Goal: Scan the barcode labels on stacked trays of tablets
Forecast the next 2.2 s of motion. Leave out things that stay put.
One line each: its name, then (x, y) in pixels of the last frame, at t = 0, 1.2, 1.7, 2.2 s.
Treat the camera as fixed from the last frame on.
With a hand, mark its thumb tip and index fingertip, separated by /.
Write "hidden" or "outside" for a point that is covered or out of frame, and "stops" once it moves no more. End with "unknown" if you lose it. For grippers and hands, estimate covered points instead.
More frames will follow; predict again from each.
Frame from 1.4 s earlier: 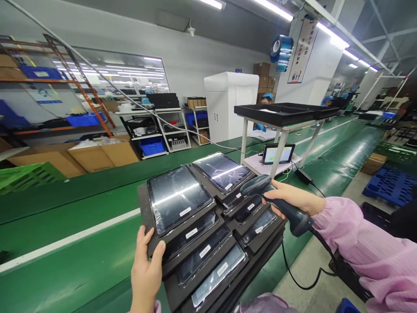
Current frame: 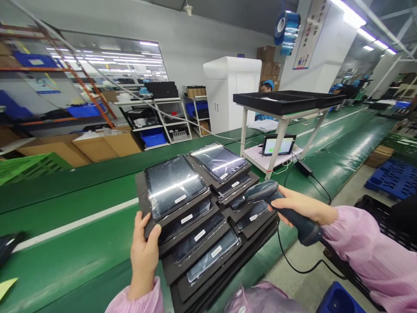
black handheld barcode scanner: (285, 207) (256, 281) (288, 251) (299, 232)
right hand: (269, 207)/(269, 199) (240, 281)/(240, 257) (271, 243)/(271, 232) (284, 230)/(278, 217)

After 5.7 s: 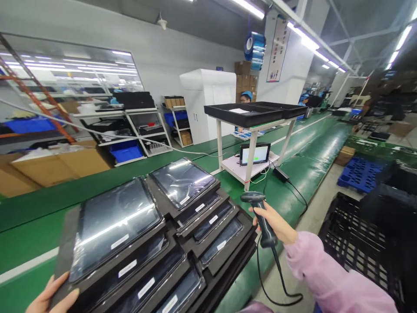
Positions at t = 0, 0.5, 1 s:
black handheld barcode scanner: (262, 217) (245, 205) hidden
right hand: (252, 209)/(252, 207) (243, 208)/(244, 204) (206, 178)/(207, 171)

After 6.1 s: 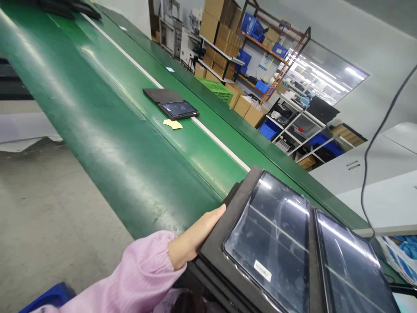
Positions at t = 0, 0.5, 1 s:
stack of black foam tablet trays: (309, 252) (341, 295) outside
left hand: (227, 204)/(237, 216) (259, 225)/(253, 217) (272, 225)/(259, 206)

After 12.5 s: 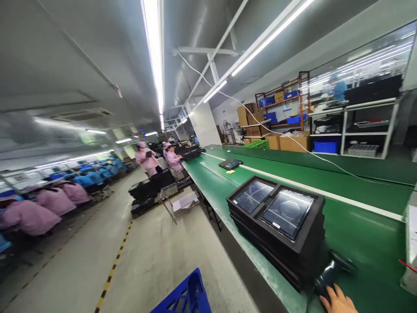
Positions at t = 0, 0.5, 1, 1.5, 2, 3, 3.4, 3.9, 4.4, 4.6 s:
stack of black recessed tablet trays: (275, 217) (275, 217) (275, 217) (274, 211) (270, 212) (271, 213) (273, 210) (268, 210) (270, 208) (273, 211)
right hand: (323, 296)/(326, 288) (327, 271)/(344, 277) (347, 279)/outside (304, 223)/(309, 218) (304, 219)/(312, 214) (314, 218)/(307, 222) (318, 210)/(310, 213) (321, 215)/(311, 217) (320, 207)/(313, 210) (325, 218)/(334, 224)

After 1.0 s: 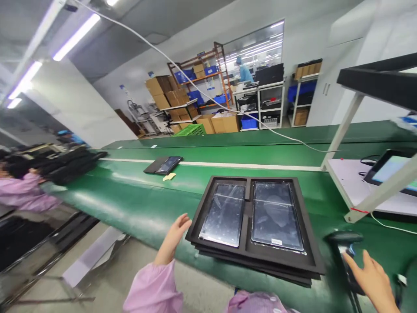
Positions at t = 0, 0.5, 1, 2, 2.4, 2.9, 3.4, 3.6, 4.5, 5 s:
black handheld barcode scanner: (347, 256) (347, 256) (347, 256) (347, 256) (347, 256) (347, 256) (347, 256) (347, 256) (338, 244) (335, 245)
stack of black recessed tablet trays: (251, 222) (252, 211) (248, 213) (248, 213) (248, 208) (242, 210) (243, 206) (245, 207) (252, 204) (252, 205)
left hand: (193, 221)/(190, 216) (201, 211)/(204, 205) (204, 214)/(206, 200) (202, 207)/(205, 209) (204, 198)/(209, 201) unknown
right hand: (342, 251)/(360, 251) (308, 224)/(303, 212) (300, 217)/(298, 203) (306, 209)/(294, 212) (303, 197)/(292, 200) (307, 201)/(292, 203) (300, 192)/(290, 194) (311, 202)/(312, 202) (330, 240)/(344, 241) (333, 242)/(353, 241)

